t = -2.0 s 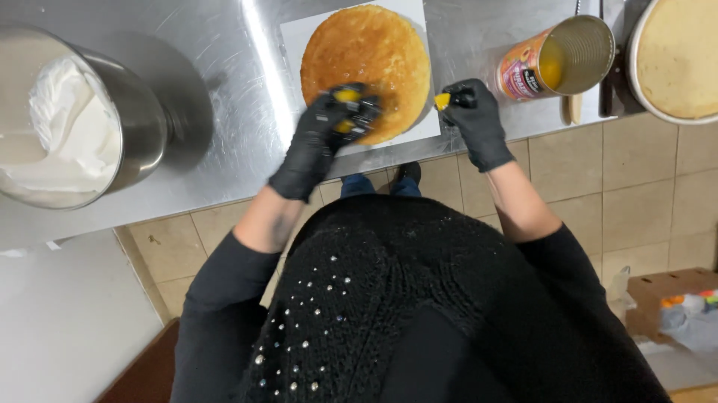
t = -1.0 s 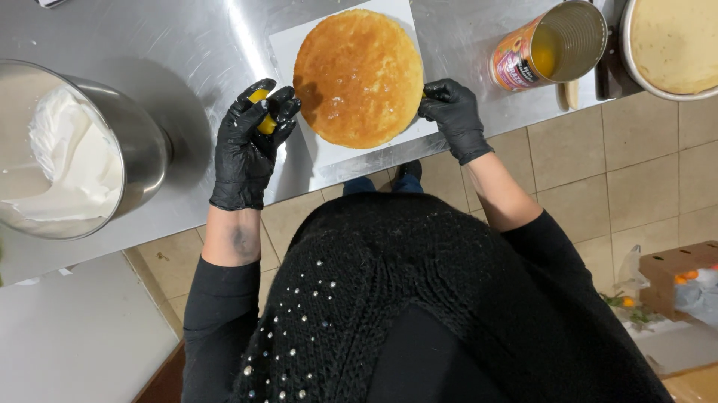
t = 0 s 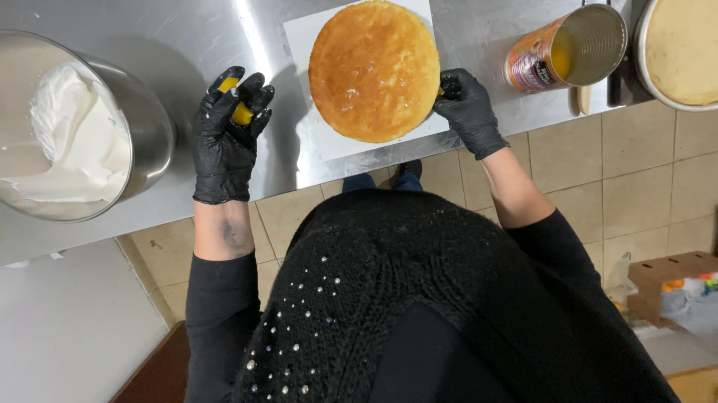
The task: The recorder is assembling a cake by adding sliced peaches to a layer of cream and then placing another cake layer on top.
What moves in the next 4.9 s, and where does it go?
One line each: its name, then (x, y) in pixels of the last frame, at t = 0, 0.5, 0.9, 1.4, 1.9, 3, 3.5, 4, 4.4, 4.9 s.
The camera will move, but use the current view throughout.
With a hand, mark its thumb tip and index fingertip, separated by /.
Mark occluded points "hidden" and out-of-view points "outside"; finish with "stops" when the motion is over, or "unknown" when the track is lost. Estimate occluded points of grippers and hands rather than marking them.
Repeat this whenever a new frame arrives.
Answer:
small peach piece: (441, 91) (447, 58) (450, 48) hidden hidden hidden hidden hidden hidden hidden
small peach piece: (228, 84) (228, 86) (225, 91) (230, 92) (228, 96) stops
small peach piece: (241, 114) (242, 116) (240, 121) (245, 121) (244, 124) stops
left hand: (231, 93)/(236, 73) (232, 96)/(237, 76) (230, 101)/(233, 82) (233, 101)/(237, 81) (231, 106)/(236, 87) stops
right hand: (431, 99)/(438, 83) (445, 72)/(448, 59) (453, 58)/(449, 48) (440, 61)/(435, 52) (447, 56)/(442, 57) (444, 66)/(435, 50) (442, 59)/(439, 46) (446, 58)/(441, 53) (442, 60)/(438, 55) (446, 69)/(441, 55)

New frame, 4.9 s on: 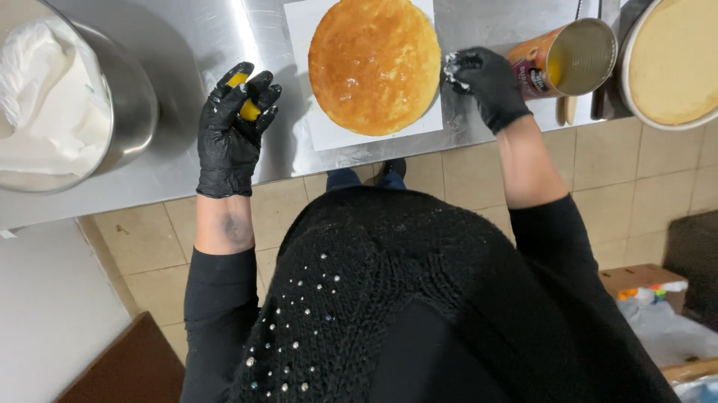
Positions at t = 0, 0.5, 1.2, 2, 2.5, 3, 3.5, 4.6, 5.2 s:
small peach piece: (237, 79) (232, 103) (181, 93) (333, 126) (370, 128) (424, 99) hidden hidden hidden
small peach piece: (249, 110) (247, 131) (189, 124) (322, 154) (344, 156) (270, 124) (276, 131) (365, 150) (392, 137)
left hand: (240, 89)/(245, 68) (233, 112)/(236, 90) (178, 102)/(193, 83) (317, 141)/(343, 113) (345, 145)/(364, 121) (265, 136)/(277, 89) (273, 140)/(280, 111) (354, 154)/(366, 141) (381, 146)/(387, 135)
right hand: (455, 73)/(452, 58) (435, 75)/(434, 54) (414, 95)/(420, 86) (392, 140)/(392, 113) (374, 138)/(368, 114) (430, 99)/(432, 87) (427, 96)/(436, 83) (432, 135)/(443, 127) (398, 149)/(399, 139)

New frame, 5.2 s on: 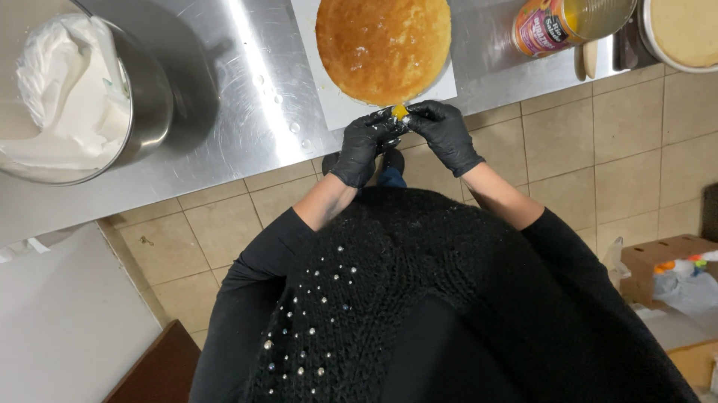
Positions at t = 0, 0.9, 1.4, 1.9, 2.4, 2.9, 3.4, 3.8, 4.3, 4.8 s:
left hand: (389, 122)/(394, 112) (384, 113)/(392, 112) (387, 134)/(396, 120) (351, 136)/(368, 123) (344, 131)/(360, 121) (343, 129)/(360, 120) (341, 128)/(359, 120) (339, 127)/(356, 118) (338, 127)/(358, 119) (327, 108)/(336, 93)
right hand: (407, 123)/(407, 113) (408, 111)/(405, 107) (403, 111)/(399, 109) (462, 127)/(453, 122) (489, 75)/(489, 61) (485, 80)/(488, 66) (486, 80)/(489, 67) (482, 82)/(483, 70) (485, 79)/(487, 67) (516, 79)/(520, 65)

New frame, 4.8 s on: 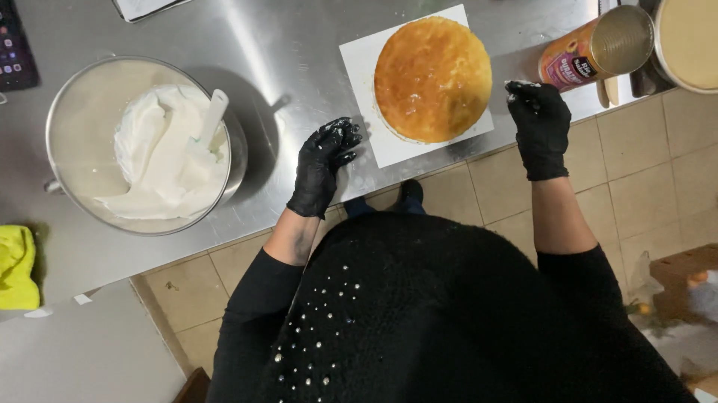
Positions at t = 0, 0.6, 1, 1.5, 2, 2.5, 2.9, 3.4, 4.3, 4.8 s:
left hand: (336, 134)/(344, 119) (345, 122)/(350, 103) (341, 124)/(350, 110) (363, 113)/(371, 98) (497, 84)/(499, 67) (571, 66)/(575, 47) (562, 80)/(555, 67) (554, 74)/(552, 60) (544, 80)/(552, 56) (542, 96)/(557, 71)
right hand: (512, 99)/(514, 86) (450, 97)/(453, 65) (444, 98)/(446, 67) (495, 106)/(500, 87) (660, 110)/(675, 97) (687, 102)/(702, 86) (658, 94)/(663, 75) (596, 80)/(576, 73) (560, 94)/(554, 90) (557, 95)/(552, 91)

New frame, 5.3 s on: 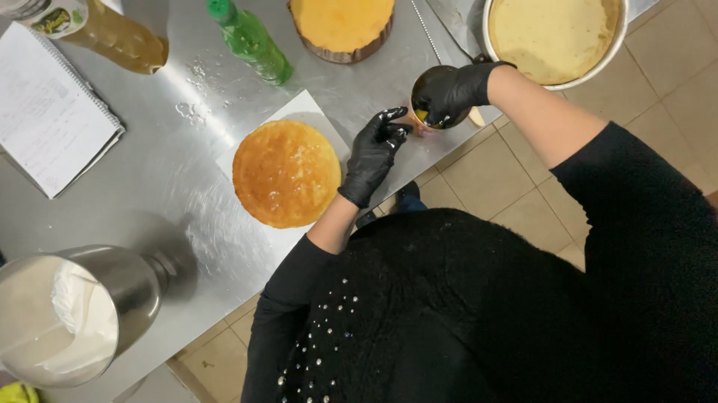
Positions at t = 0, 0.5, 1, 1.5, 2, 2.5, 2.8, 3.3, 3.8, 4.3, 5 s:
open peach can: (436, 101) (436, 101) (436, 101) (436, 101) (436, 101) (436, 101) (436, 101) (429, 90) (221, 108) (95, 197) (95, 150)
yellow cleaning cloth: (18, 394) (18, 394) (18, 394) (18, 394) (18, 394) (18, 394) (18, 394) (18, 394) (18, 394) (18, 394) outside
long peach slice: (422, 114) (438, 110) (435, 107) (427, 110) (488, 117) hidden hidden hidden hidden hidden hidden
left hand: (403, 137)/(405, 111) (419, 124)/(417, 101) (424, 128)/(424, 107) (419, 125)/(413, 104) (459, 142)/(463, 103) (536, 148)/(555, 119) (509, 99)/(525, 63) (348, 170)/(345, 148) (204, 376)/(197, 369) outside outside
right hand: (436, 123)/(437, 122) (445, 120)/(437, 105) (441, 120)/(434, 96) (465, 115)/(456, 106) (462, 132)/(451, 123) (482, 130)/(475, 125) (482, 130)/(473, 120) (459, 110)/(453, 106) (204, 190)/(185, 198) (57, 260)/(44, 258) outside

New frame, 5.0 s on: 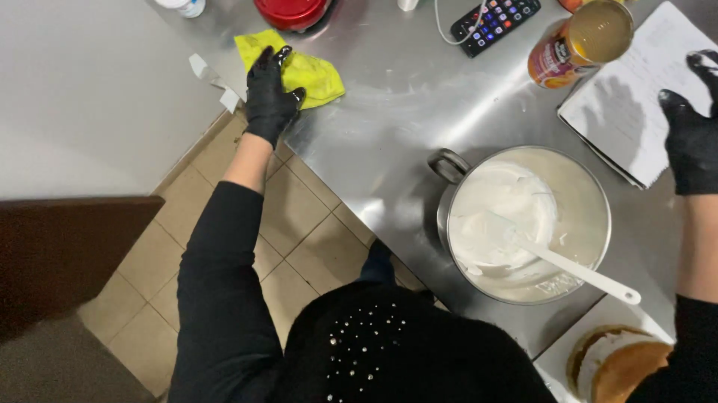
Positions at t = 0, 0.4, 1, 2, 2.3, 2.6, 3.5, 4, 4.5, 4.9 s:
steel mixing bowl of cream: (526, 225) (526, 225) (526, 225) (526, 225) (526, 225) (526, 225) (526, 225) (531, 212) (484, 180) (486, 156)
yellow cleaning cloth: (296, 72) (378, 176) outside outside outside outside outside stops
left hand: (302, 90)/(288, 54) (366, 170)/(358, 156) outside outside outside outside outside (464, 178)/(463, 161) (426, 139)/(434, 135) (422, 143)/(433, 128)
right hand: (651, 101)/(679, 67) outside outside outside outside outside outside unknown

